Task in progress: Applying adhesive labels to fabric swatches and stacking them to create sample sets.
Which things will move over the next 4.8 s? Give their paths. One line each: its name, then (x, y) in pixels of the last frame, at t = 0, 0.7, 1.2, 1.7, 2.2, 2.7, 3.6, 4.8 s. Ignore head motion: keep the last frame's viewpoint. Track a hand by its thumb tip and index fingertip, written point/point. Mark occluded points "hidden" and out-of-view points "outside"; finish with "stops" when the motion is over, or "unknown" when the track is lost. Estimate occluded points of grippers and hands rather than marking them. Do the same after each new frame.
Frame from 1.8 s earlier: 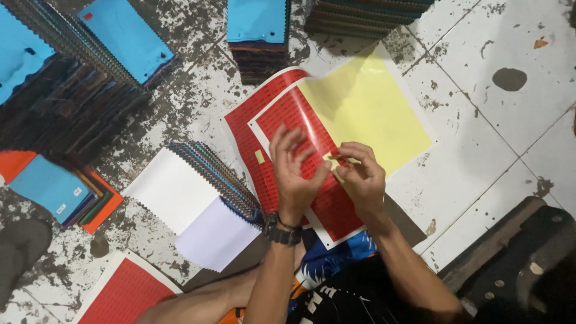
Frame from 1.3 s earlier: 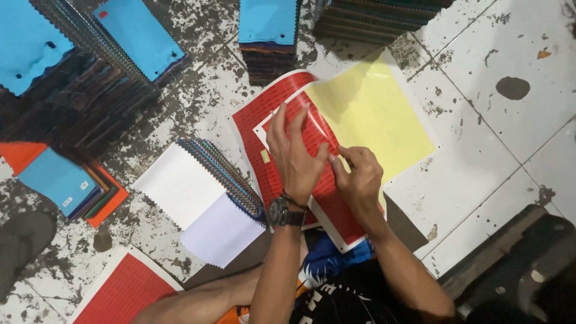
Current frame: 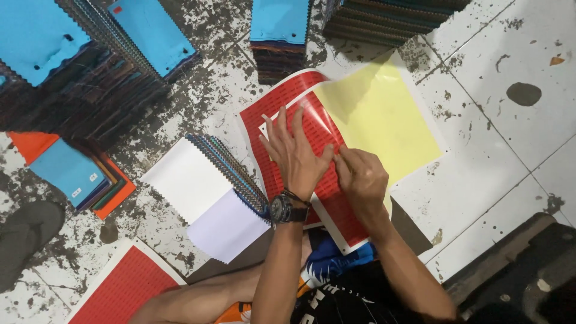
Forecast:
red label sheet with yellow backing: (351, 148) (355, 160) stops
fabric swatch book: (212, 200) (212, 200) (212, 200) (212, 200) (226, 192) (222, 196) stops
small red label: hidden hidden (156, 226) (163, 178) (161, 173) (160, 174) hidden hidden
small red label: hidden (228, 130) (100, 221) hidden hidden hidden (164, 171) hidden
left hand: (329, 148)/(300, 110) (217, 179)/(231, 139) (101, 248)/(152, 227) (142, 218)/(141, 202) (160, 201)/(156, 184) (148, 209)/(146, 190) (143, 208)/(133, 185) (136, 209)/(106, 190)
right hand: (334, 157)/(338, 151) (285, 189)/(292, 159) (173, 215)/(166, 213) (173, 180)/(175, 175) (175, 171)/(177, 168) (171, 165)/(169, 166) (174, 172)/(174, 169) (181, 195)/(174, 189)

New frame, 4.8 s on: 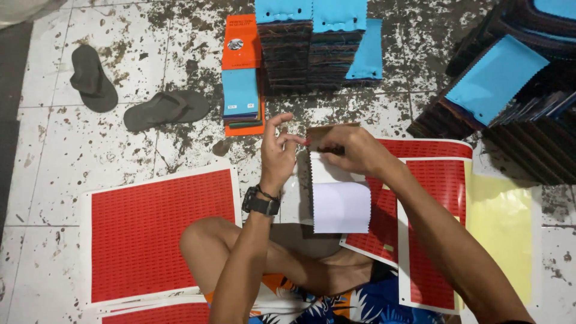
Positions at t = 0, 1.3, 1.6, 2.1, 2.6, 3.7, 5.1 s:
small red label: hidden hidden hidden hidden hidden (314, 146) (316, 132)
left hand: (290, 142)/(289, 115) (285, 141)/(303, 132) (289, 142)/(293, 120) (291, 138)/(301, 120) (298, 147)/(312, 138) (316, 108)/(325, 101) (290, 144)/(301, 132)
right hand: (323, 156)/(322, 149) (326, 132)/(329, 131) (332, 144)/(335, 147) (323, 140)/(321, 138) (320, 138)/(317, 138) (319, 149)/(316, 146) (326, 133)/(332, 136)

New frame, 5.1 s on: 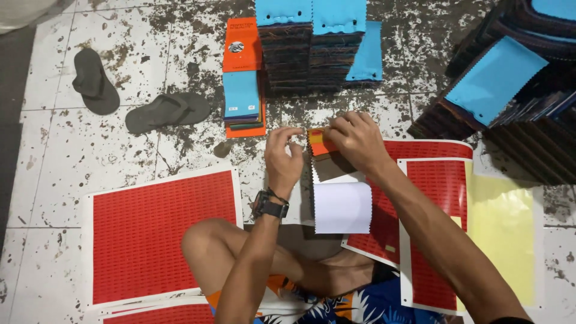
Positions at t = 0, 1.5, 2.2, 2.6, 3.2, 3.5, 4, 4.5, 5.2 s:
left hand: (290, 145)/(301, 132) (296, 146)/(310, 141) (290, 152)/(300, 137) (300, 145)/(317, 140) (301, 155)/(311, 143) (298, 156)/(309, 144) (312, 155)/(320, 143) (303, 176)/(294, 155) (379, 201)/(400, 204)
right hand: (325, 134)/(331, 137) (324, 139)/(325, 141) (327, 136)/(331, 135) (333, 150)/(336, 150) (346, 160)/(312, 122) (340, 147)/(324, 127) (361, 227)/(347, 217) (368, 203)/(373, 172) (456, 220)/(444, 205)

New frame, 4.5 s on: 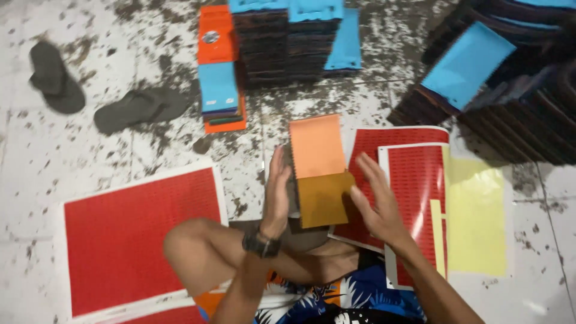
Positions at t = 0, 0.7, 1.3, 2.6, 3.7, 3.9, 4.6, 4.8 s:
red label sheet with yellow backing: (445, 214) (445, 214) (455, 212) (457, 210) (465, 206) (460, 205) stops
left hand: (287, 167)/(277, 146) (363, 187)/(384, 189) (425, 225)/(445, 201) (429, 212)/(449, 183) (436, 201)/(464, 169) (445, 193)/(437, 155) (435, 189)/(440, 146) (432, 181)/(442, 147)
right hand: (353, 190)/(357, 159) (436, 201)/(425, 188) (434, 211)/(444, 205) (435, 204)/(439, 204) (435, 196)/(442, 196) (443, 201)/(444, 196) (428, 197)/(439, 198) (440, 196)/(446, 197)

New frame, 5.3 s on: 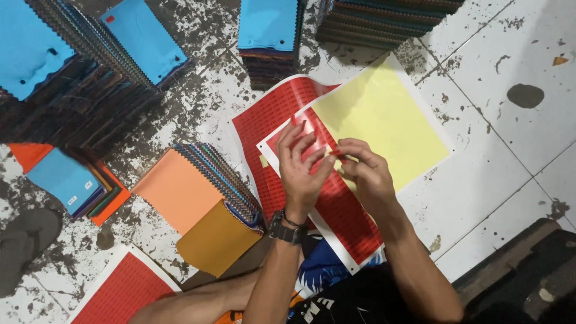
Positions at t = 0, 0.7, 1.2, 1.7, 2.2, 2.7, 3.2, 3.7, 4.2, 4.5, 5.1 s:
red label sheet with yellow backing: (351, 151) (355, 153) (359, 155) (356, 153) (358, 157) (361, 166) stops
fabric swatch book: (198, 208) (198, 208) (198, 208) (198, 208) (198, 208) (198, 208) (198, 208) (198, 208) (214, 211) (217, 207) (211, 212)
small red label: hidden hidden hidden hidden hidden hidden (149, 229) (156, 189) (150, 184) (151, 181) (145, 188)
small red label: (292, 121) hidden hidden hidden hidden (230, 130) (95, 221) hidden hidden hidden (116, 207)
left hand: (334, 157)/(299, 126) (309, 148)/(277, 122) (270, 153)/(270, 125) (309, 143)/(284, 114) (304, 127)/(276, 110) (209, 173)/(229, 143) (87, 250)/(147, 228) (134, 226)/(133, 209) (151, 212)/(148, 194) (150, 210)/(154, 191) (134, 226)/(109, 204)
right hand: (345, 164)/(338, 150) (341, 148)/(342, 141) (289, 188)/(295, 174) (319, 146)/(327, 138) (320, 150)/(324, 147) (256, 197)/(264, 175) (168, 222)/(165, 219) (160, 191)/(162, 187) (163, 188)/(163, 185) (168, 187)/(169, 183) (159, 178)/(158, 179)

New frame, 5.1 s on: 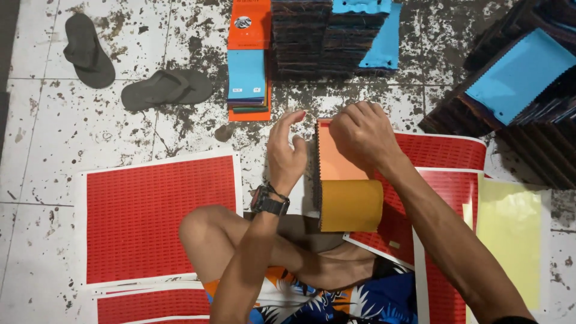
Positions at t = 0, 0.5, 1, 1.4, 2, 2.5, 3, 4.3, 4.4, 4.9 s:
small red label: (301, 117) (304, 118) (323, 131) (327, 128) (327, 125) hidden hidden hidden hidden hidden
small red label: hidden hidden hidden hidden hidden hidden (320, 135) (329, 124) (326, 123) hidden
left hand: (294, 139)/(303, 112) (292, 142)/(300, 116) (308, 142)/(319, 116) (300, 140)/(314, 124) (307, 137)/(326, 131) (290, 135)/(301, 111) (303, 136)/(311, 106) (309, 134)/(324, 126) (298, 137)/(317, 122) (290, 132)/(297, 109)
right hand: (340, 123)/(340, 124) (339, 129)/(341, 127) (332, 137)/(329, 133) (334, 134)/(333, 132) (336, 132)/(337, 132) (340, 131)/(341, 126) (329, 137)/(325, 133) (337, 135)/(341, 127) (342, 138)/(339, 123) (342, 148)/(341, 136)

